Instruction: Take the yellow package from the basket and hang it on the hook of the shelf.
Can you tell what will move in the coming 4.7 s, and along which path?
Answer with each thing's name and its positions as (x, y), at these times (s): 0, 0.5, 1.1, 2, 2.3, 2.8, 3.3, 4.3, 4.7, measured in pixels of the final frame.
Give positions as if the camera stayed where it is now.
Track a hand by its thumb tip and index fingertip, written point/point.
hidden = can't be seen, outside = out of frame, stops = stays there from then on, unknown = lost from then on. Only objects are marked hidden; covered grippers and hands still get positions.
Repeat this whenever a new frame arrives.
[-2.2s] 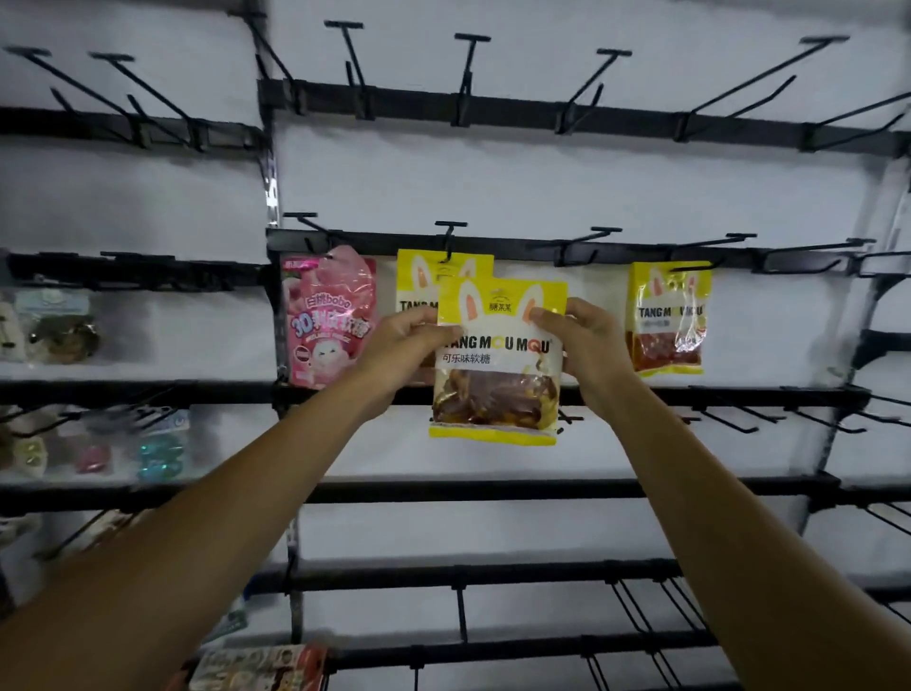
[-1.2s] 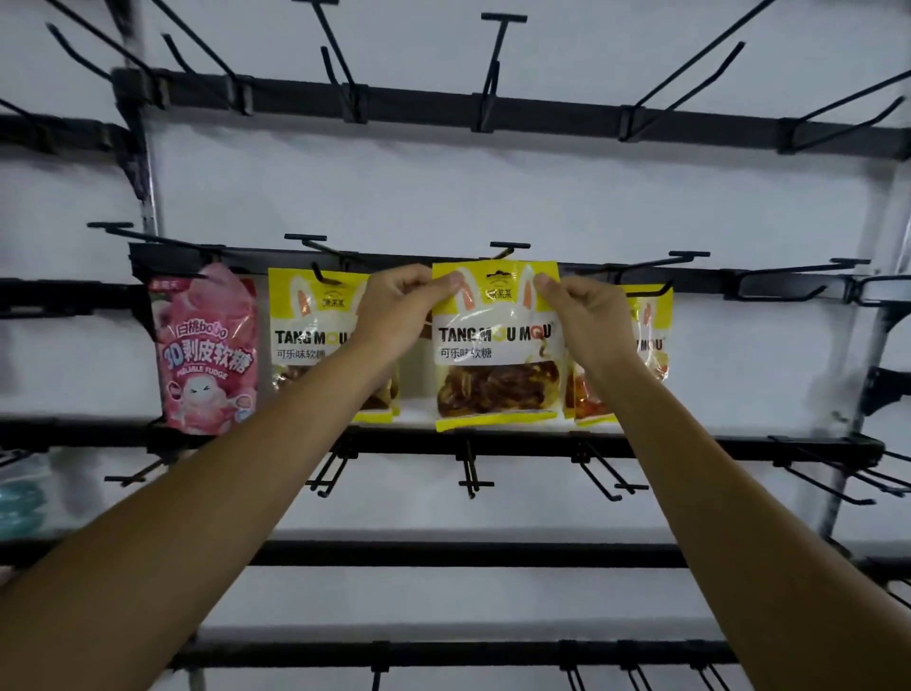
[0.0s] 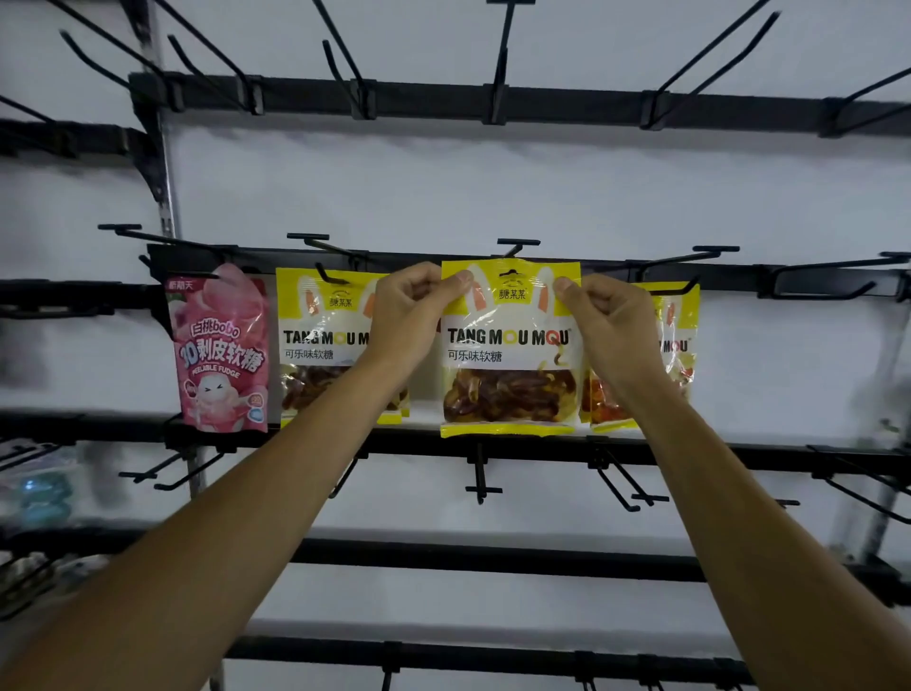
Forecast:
left hand: (467, 275)/(457, 306) (474, 272)/(447, 305) (476, 272)/(469, 301) (490, 265)/(482, 273) (488, 259)/(483, 266) (480, 303)/(464, 306) (465, 344)/(464, 365) outside outside
right hand: (562, 273)/(576, 319) (553, 277)/(574, 322) (545, 289)/(580, 325) (525, 269)/(530, 276) (522, 254)/(525, 268) (520, 301)/(540, 280) (529, 344)/(536, 349) outside outside

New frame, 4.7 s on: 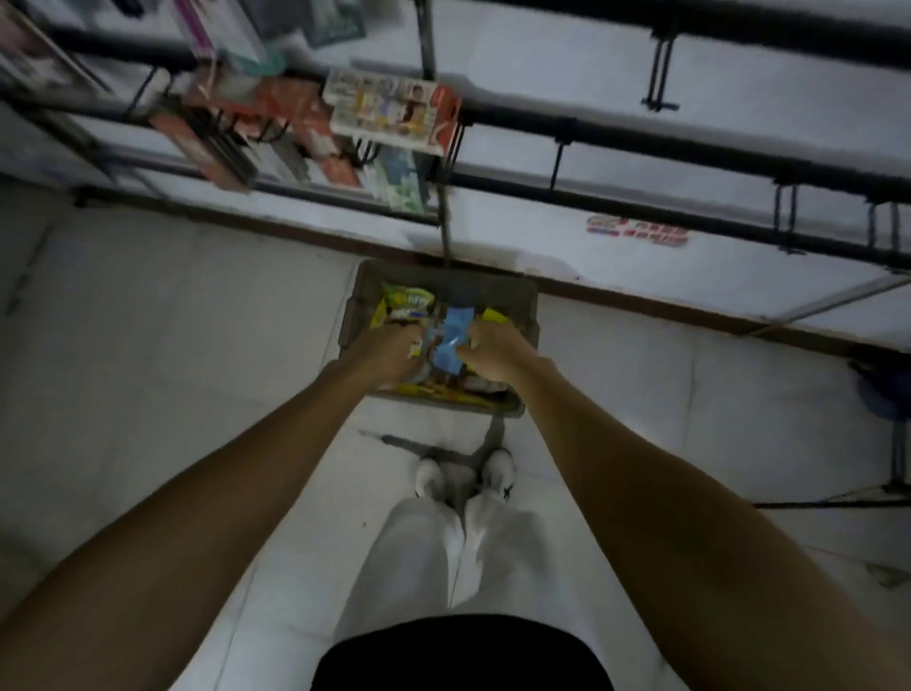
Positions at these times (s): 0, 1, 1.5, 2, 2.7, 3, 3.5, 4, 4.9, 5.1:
yellow cola gummy package: (401, 337) (401, 337) (400, 337) (409, 338) (406, 329) (403, 325) (372, 277) outside hidden hidden
left hand: (428, 363)/(424, 352) (387, 356)/(390, 348) (389, 371)/(390, 361) (389, 375)/(390, 371) (393, 348)/(391, 331) (392, 347)/(389, 336) (349, 310)/(352, 296) (223, 52)/(228, 9) unknown
right hand: (457, 347)/(470, 343) (419, 354)/(425, 344) (414, 364)/(410, 350) (422, 343)/(421, 343) (416, 326)/(415, 323) (433, 313)/(433, 307) (416, 286)/(415, 283) (397, 16)/(400, 13) unknown

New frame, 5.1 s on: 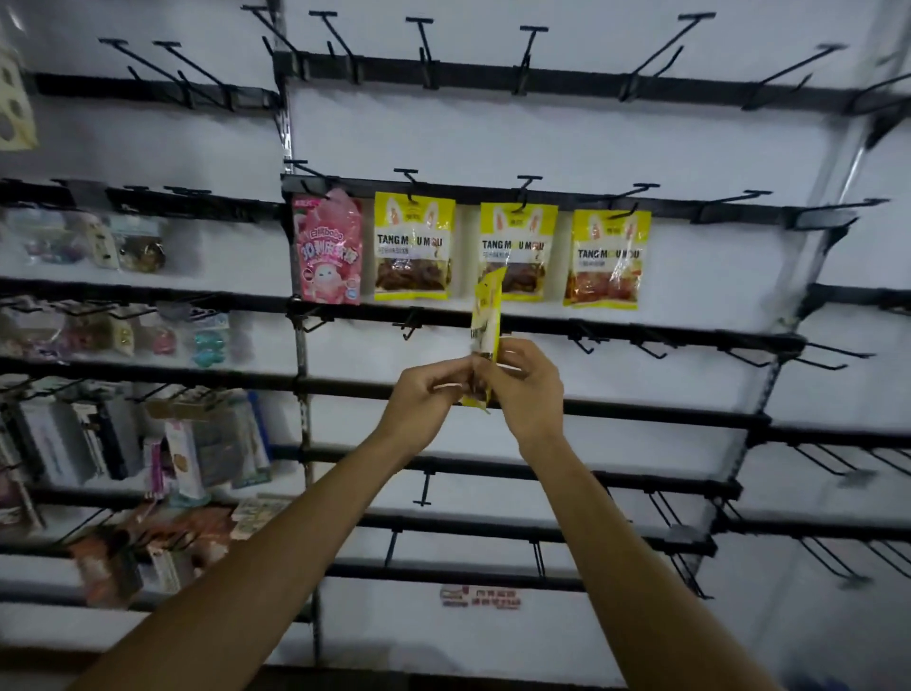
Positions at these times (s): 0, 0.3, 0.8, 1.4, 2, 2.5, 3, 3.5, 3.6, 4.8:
yellow cola gummy package: (487, 335) (495, 377) (512, 340) (507, 263) (520, 244) (512, 250) (510, 250) (506, 253) (506, 253) hidden
left hand: (459, 388)/(481, 360) (441, 396)/(449, 381) (477, 361)/(482, 357) (493, 230)/(489, 236) (506, 188)/(500, 210) (498, 216)/(488, 223) (487, 264)/(480, 277) (468, 418)/(470, 406) (456, 452)/(459, 438) outside
right hand: (481, 360)/(487, 349) (522, 397)/(518, 390) (546, 362)/(537, 357) (532, 274)/(532, 278) (553, 192)/(556, 211) (543, 218)/(551, 232) (535, 271)/(540, 272) (494, 423)/(505, 410) (481, 454)/(490, 442) outside

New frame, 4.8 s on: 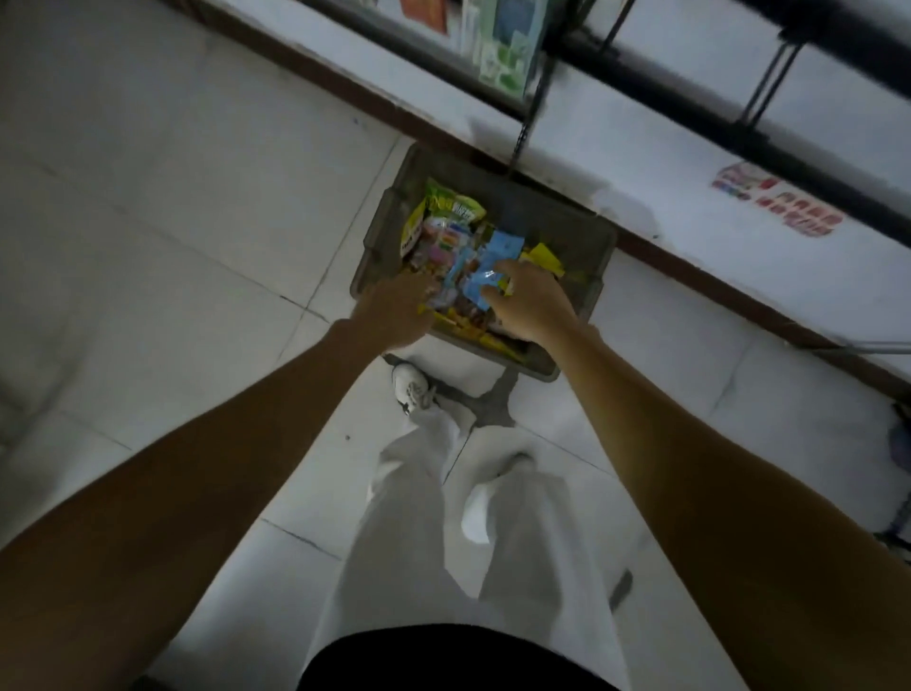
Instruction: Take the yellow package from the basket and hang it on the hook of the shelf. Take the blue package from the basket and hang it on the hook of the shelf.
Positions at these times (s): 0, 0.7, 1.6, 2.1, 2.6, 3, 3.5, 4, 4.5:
blue candy package: (480, 282) (480, 282) (476, 288) (462, 296) (443, 296) (483, 343) outside hidden hidden
left hand: (430, 310)/(433, 278) (455, 298)/(457, 286) (465, 300)/(463, 285) (442, 293)/(442, 292) (419, 299)/(419, 302) (442, 341)/(443, 341) (809, 563)/(812, 515) unknown
right hand: (483, 285)/(492, 268) (486, 298)/(490, 283) (481, 297)/(484, 283) (469, 296)/(477, 288) (449, 292)/(460, 286) (487, 366)/(492, 352) outside unknown

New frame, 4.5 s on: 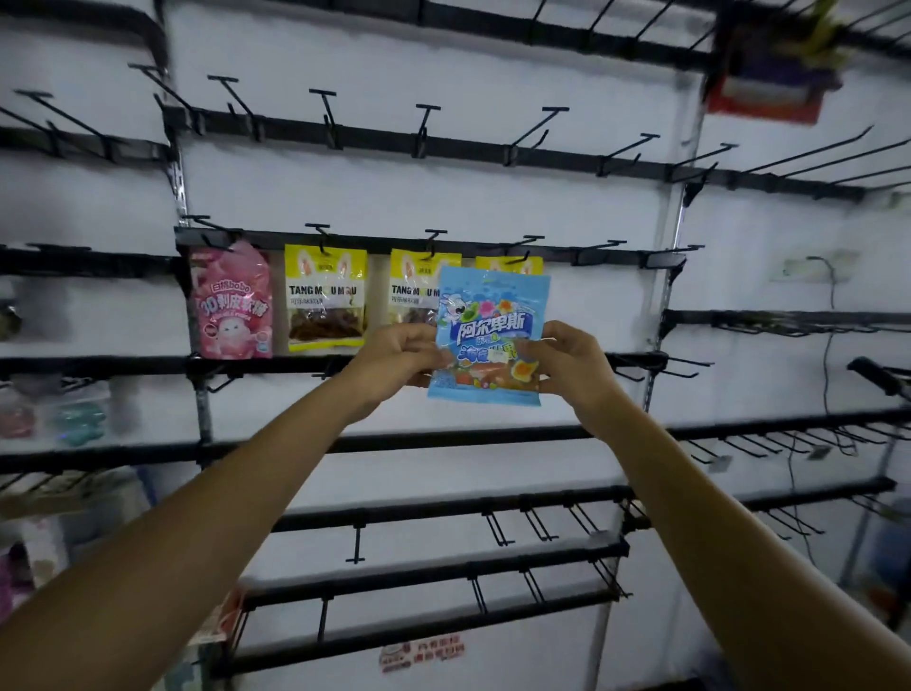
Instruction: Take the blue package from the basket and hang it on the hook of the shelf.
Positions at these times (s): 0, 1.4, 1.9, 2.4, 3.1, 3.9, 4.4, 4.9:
blue candy package: (488, 335) (673, 321) (681, 295) (679, 298) (645, 296) (650, 296) (650, 296) hidden
left hand: (453, 358)/(454, 346) (645, 302)/(641, 302) (669, 267)/(671, 270) (663, 263)/(656, 279) (629, 283)/(625, 286) (638, 413)/(624, 389) (576, 529)/(557, 501) outside
right hand: (517, 344)/(519, 342) (694, 305)/(691, 315) (697, 276)/(699, 284) (694, 271)/(690, 280) (659, 286)/(659, 293) (663, 407)/(652, 397) (590, 520)/(577, 495) outside/(392, 684)

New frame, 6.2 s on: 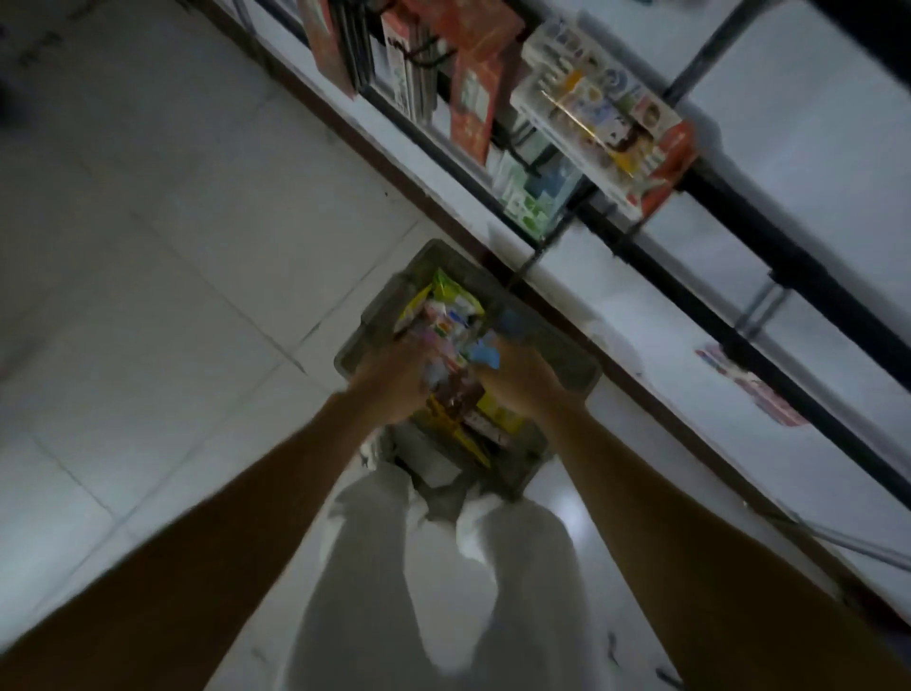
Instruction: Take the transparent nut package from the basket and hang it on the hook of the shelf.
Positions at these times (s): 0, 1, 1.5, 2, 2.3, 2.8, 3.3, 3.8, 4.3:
transparent nut package: (455, 389) (461, 394) (462, 398) (446, 384) (439, 381) (444, 375) (452, 386) (514, 409) outside
right hand: (471, 367)/(482, 353) (463, 409)/(467, 403) (467, 411)/(471, 399) (461, 407)/(467, 379) (457, 398)/(457, 370) (449, 385)/(455, 386) (465, 377)/(469, 376) (542, 425)/(555, 406) outside

